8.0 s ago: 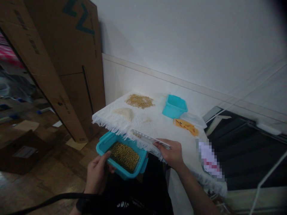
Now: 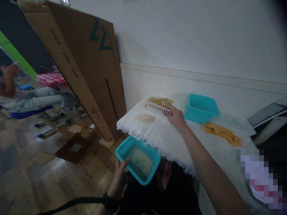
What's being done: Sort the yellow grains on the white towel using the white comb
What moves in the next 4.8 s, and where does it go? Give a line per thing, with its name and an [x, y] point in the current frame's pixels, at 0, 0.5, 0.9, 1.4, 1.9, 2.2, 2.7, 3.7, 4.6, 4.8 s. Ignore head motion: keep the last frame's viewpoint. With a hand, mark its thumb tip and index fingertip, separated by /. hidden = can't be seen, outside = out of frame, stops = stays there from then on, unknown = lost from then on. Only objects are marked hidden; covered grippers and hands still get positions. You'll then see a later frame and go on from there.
white plastic comb: [159, 109] [158, 117] [161, 122] [162, 125] [171, 119] [170, 125] [169, 127] [155, 141] [162, 124] [159, 126]
teal tub of white rice: [138, 159] [139, 164] [138, 160] [139, 161] [136, 159] [137, 159] [135, 159] [137, 156] [130, 150] [130, 150]
left hand: [128, 156]/[124, 154] [131, 158]/[126, 154] [130, 156]/[124, 153] [131, 157]/[125, 153] [129, 157]/[123, 152] [128, 156]/[124, 153] [128, 155]/[124, 152] [131, 151]/[127, 149] [123, 148]/[120, 146] [123, 146]/[120, 145]
right hand: [164, 112]/[163, 109] [167, 121]/[164, 119] [168, 126]/[164, 125] [170, 131]/[166, 130] [176, 121]/[180, 113] [175, 125]/[179, 118] [174, 126]/[177, 119] [162, 140]/[163, 129] [167, 124]/[169, 116] [164, 125]/[167, 118]

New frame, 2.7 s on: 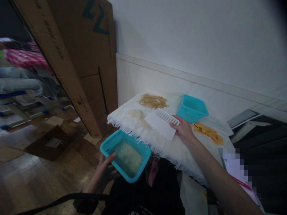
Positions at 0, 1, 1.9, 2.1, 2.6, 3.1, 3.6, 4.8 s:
white plastic comb: [162, 124] [148, 137] [156, 120] [153, 122] [145, 129] [161, 115] [153, 119] [144, 117]
teal tub of white rice: [126, 155] [128, 153] [120, 146] [120, 146] [120, 146] [117, 144] stops
pile of white rice: [138, 116] [134, 114] [134, 114] [134, 115] [130, 118] [133, 114] [133, 114] [128, 119]
left hand: [118, 151]/[113, 148] [121, 147]/[117, 145] [113, 143]/[110, 141] [112, 141]/[109, 140] [113, 141]/[110, 140] [110, 140]/[107, 139] stops
right hand: [168, 123]/[170, 117] [156, 135]/[157, 126] [161, 120]/[163, 114] [158, 121]/[161, 115] [151, 128]/[153, 120] [165, 115]/[170, 109] [157, 120]/[160, 113] [149, 117]/[152, 109]

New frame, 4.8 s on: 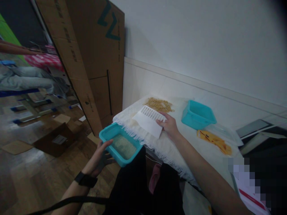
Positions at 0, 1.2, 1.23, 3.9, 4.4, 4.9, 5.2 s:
white plastic comb: [149, 121] [162, 113] [161, 113] [147, 120] [148, 113] [145, 115] [144, 115]
teal tub of white rice: [121, 144] [121, 144] [121, 144] [118, 141] stops
pile of white rice: [134, 121] [139, 115] [139, 115] [139, 115] [139, 115] [133, 116] [131, 117]
right hand: [155, 120]/[158, 113] [167, 113]/[171, 107] [167, 113]/[171, 107] [154, 120]/[156, 113] [154, 112]/[156, 106] [151, 113]/[153, 107] [150, 113]/[152, 108]

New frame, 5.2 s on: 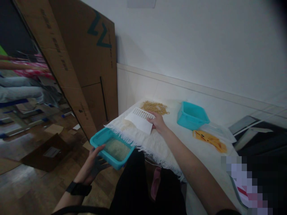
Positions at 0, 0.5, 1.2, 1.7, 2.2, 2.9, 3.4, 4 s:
white plastic comb: [140, 120] [143, 127] [141, 114] [138, 117] [134, 122] [131, 120] [137, 118] [128, 130]
pile of white rice: [127, 124] [127, 127] [124, 123] [124, 124] [121, 127] hidden hidden hidden
right hand: [146, 118]/[148, 112] [148, 126]/[150, 119] [146, 113]/[148, 108] [144, 117]/[145, 110] [141, 120]/[141, 113] [138, 119]/[139, 112] [143, 117]/[144, 110] [135, 125]/[135, 118]

